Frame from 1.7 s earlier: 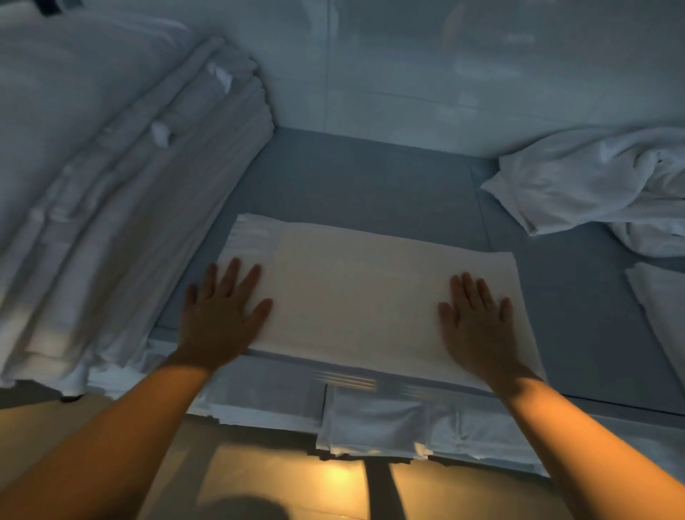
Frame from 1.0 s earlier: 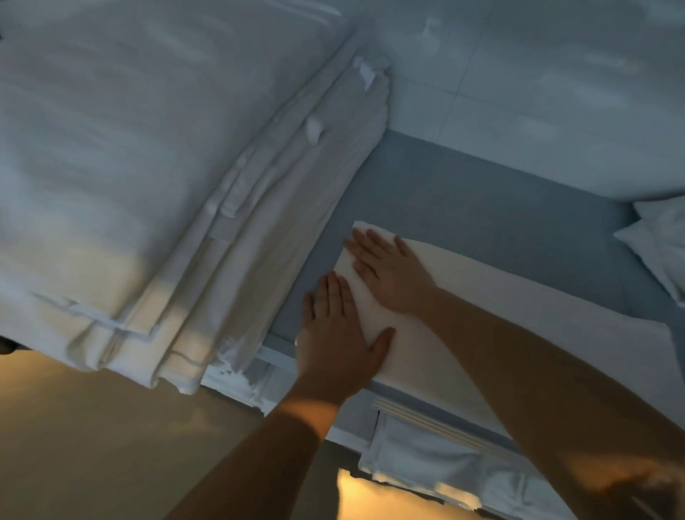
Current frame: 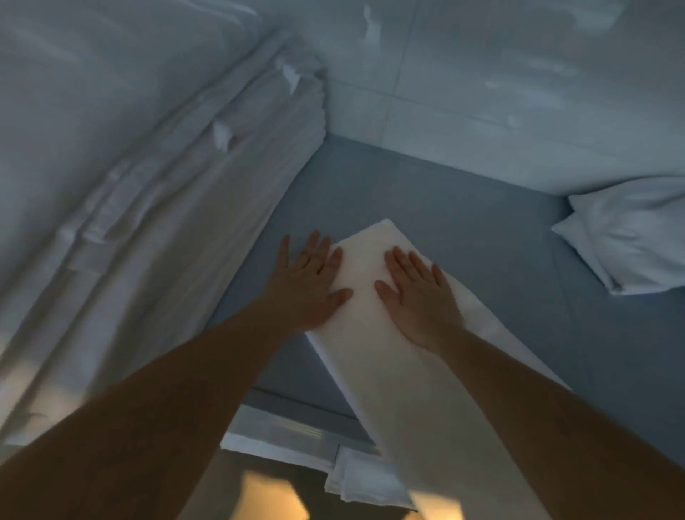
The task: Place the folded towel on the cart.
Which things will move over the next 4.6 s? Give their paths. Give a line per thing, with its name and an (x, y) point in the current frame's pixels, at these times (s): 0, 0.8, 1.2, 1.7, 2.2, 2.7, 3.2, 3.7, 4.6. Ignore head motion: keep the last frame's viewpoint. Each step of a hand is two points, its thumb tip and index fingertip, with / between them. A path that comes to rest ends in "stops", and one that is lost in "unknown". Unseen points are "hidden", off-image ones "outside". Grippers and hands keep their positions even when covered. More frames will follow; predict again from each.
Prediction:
white hand towel: (439, 397) (405, 359) (391, 346) (402, 331) (402, 311) (410, 303) (415, 290) (418, 290) (450, 330)
left hand: (353, 285)/(335, 240) (386, 262)/(367, 223) (388, 241)/(376, 208) (398, 282)/(385, 243) (391, 264)/(386, 234) (408, 327)/(396, 285) (409, 323)/(394, 277) (386, 342)/(389, 306) (351, 457)/(425, 422)
right hand: (380, 281)/(389, 249) (430, 253)/(437, 231) (398, 273)/(402, 245) (396, 243)/(396, 220) (408, 284)/(409, 256) (427, 285)/(435, 258) (438, 292)/(441, 264) (443, 347)/(449, 309) (512, 490)/(455, 417)

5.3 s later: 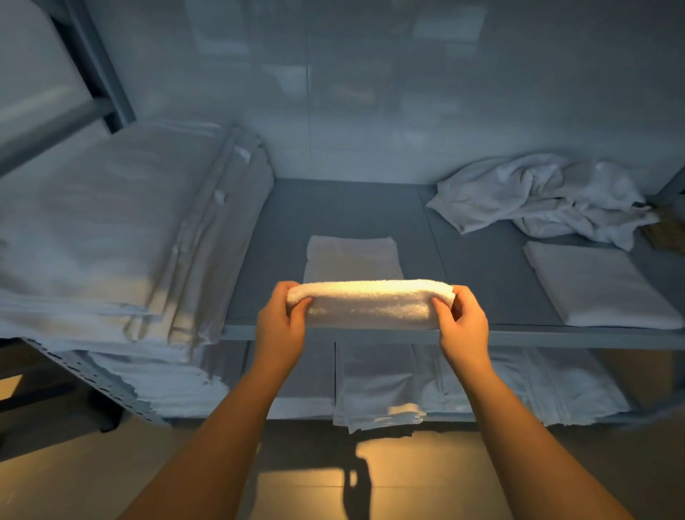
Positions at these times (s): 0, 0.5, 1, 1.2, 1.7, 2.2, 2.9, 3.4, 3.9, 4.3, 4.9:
white hand towel: (362, 287) (369, 280) (358, 303) (357, 298) (357, 295) (355, 297) (353, 275) (352, 276) (353, 282) (350, 292) (392, 310)
left hand: (307, 295)/(307, 293) (308, 232)/(303, 233) (316, 266)/(307, 259) (313, 254)/(308, 248) (340, 263)/(340, 253) (332, 279)/(323, 260) (343, 270)/(341, 252) (335, 265)/(325, 258) (340, 252)/(328, 235) (332, 273)/(324, 253) (376, 290)/(367, 267)
right hand: (434, 297)/(434, 301) (434, 251)/(436, 261) (399, 269)/(401, 272) (398, 256)/(402, 258) (374, 261)/(378, 247) (379, 276)/(387, 258) (349, 271)/(350, 257) (370, 270)/(380, 256) (361, 250)/(369, 235) (363, 271)/(363, 257) (414, 290)/(420, 269)

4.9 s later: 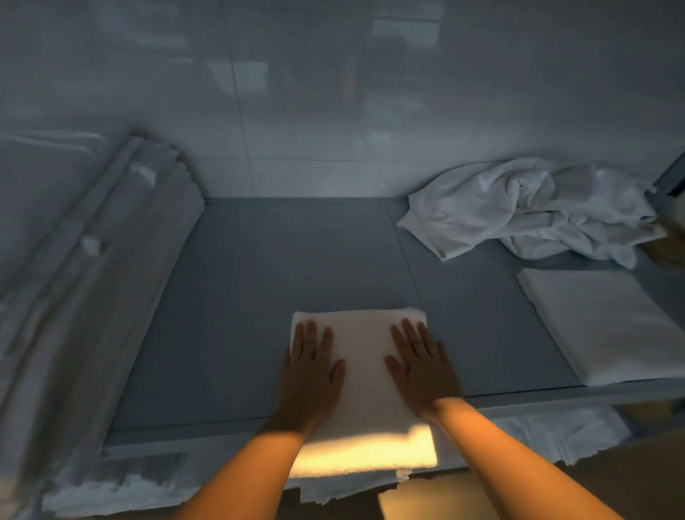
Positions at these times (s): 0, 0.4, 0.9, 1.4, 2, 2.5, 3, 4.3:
white hand towel: (362, 386) (459, 374) (483, 394) (491, 421) (502, 444) (563, 366) (637, 312) (616, 322)
left hand: (338, 357)/(324, 323) (437, 346)/(411, 320) (453, 374)/(432, 347) (460, 410)/(443, 399) (445, 405)/(439, 399) (502, 345)/(506, 318) (594, 294)/(582, 284) (597, 313)/(567, 289)
right hand: (390, 354)/(396, 321) (478, 344)/(480, 313) (507, 366)/(507, 338) (529, 399)/(522, 398) (548, 425)/(531, 386) (634, 361)/(597, 325) (684, 288)/(657, 276) (638, 308)/(632, 286)

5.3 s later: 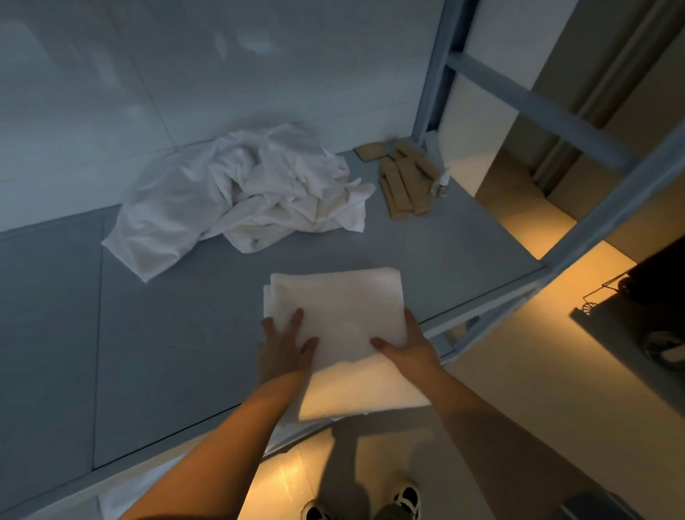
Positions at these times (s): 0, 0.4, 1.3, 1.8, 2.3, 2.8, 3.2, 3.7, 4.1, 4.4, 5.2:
white hand towel: (345, 338) (439, 342) outside outside outside outside outside outside outside outside outside
folded white towel: (339, 343) (433, 345) outside outside outside outside outside outside outside outside outside
left hand: (313, 335)/(297, 307) (401, 330)/(389, 298) outside outside outside outside outside outside outside outside outside
right hand: (372, 335)/(402, 306) (471, 346)/(495, 321) outside outside outside outside outside outside outside outside outside

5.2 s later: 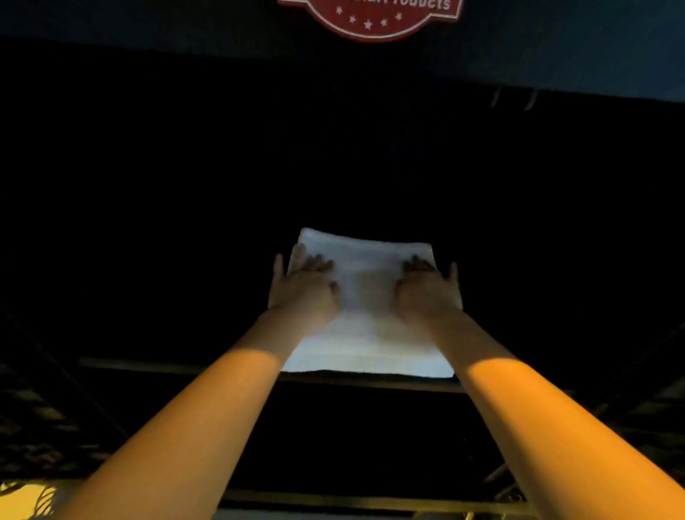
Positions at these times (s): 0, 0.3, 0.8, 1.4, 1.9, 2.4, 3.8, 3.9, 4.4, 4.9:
white hand towel: (367, 306) (367, 301) (367, 301) (357, 289) (352, 297) (357, 295) stops
left hand: (336, 277)/(334, 253) (318, 312)/(312, 285) (329, 372)/(317, 291) (274, 333)/(303, 282) (337, 371)/(323, 291) (350, 307)/(342, 282) (304, 348)/(283, 311) (308, 352)/(287, 321) (57, 463)/(93, 339) unknown
right hand: (396, 285)/(400, 266) (404, 315)/(408, 288) (380, 372)/(392, 291) (402, 336)/(394, 287) (371, 360)/(368, 290) (345, 329)/(354, 290) (410, 346)/(421, 311) (414, 357)/(422, 321) (373, 450)/(385, 400) unknown

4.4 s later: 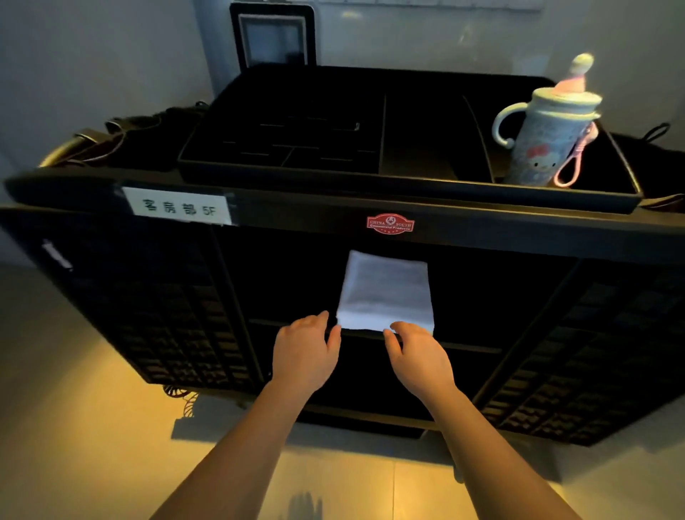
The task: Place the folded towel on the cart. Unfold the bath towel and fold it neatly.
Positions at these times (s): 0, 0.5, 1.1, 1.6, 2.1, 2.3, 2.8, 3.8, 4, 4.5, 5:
left hand: (335, 324)/(324, 306) (253, 442)/(231, 430) outside unknown
right hand: (385, 328)/(389, 325) (312, 396)/(312, 380) outside unknown

